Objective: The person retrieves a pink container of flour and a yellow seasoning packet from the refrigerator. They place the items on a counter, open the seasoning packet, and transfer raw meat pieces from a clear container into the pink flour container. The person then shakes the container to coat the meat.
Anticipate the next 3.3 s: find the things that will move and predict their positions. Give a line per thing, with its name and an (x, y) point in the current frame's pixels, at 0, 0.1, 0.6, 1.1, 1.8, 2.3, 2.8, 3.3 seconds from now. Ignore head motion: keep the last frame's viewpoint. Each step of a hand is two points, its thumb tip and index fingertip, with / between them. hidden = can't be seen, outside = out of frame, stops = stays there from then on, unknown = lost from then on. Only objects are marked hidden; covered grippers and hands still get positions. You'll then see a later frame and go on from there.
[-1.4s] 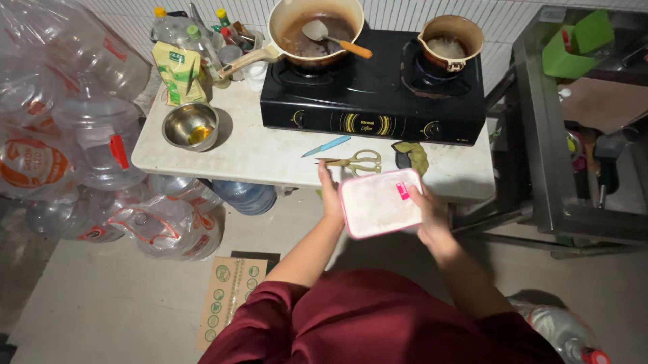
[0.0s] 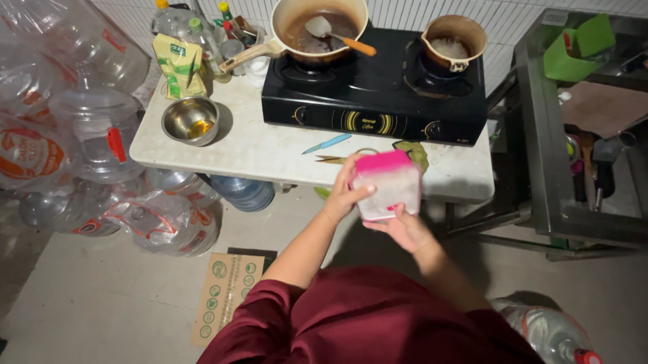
pink plastic container with clear lid: (388, 185) (393, 188) (396, 208) (415, 201) (433, 189) (384, 201) (421, 156) (362, 188)
left hand: (374, 189)/(372, 160) (381, 197)/(378, 164) (329, 159)/(345, 148) (320, 164)/(334, 159) (309, 164)/(315, 154) (371, 188)/(369, 176) (337, 171)/(352, 164) (326, 177)/(362, 168)
right hand: (405, 200)/(383, 183) (410, 194)/(395, 174) (438, 188)/(435, 175) (432, 188)/(431, 177) (445, 184)/(447, 172) (392, 185)/(396, 163) (399, 176)/(422, 155) (373, 199)/(388, 172)

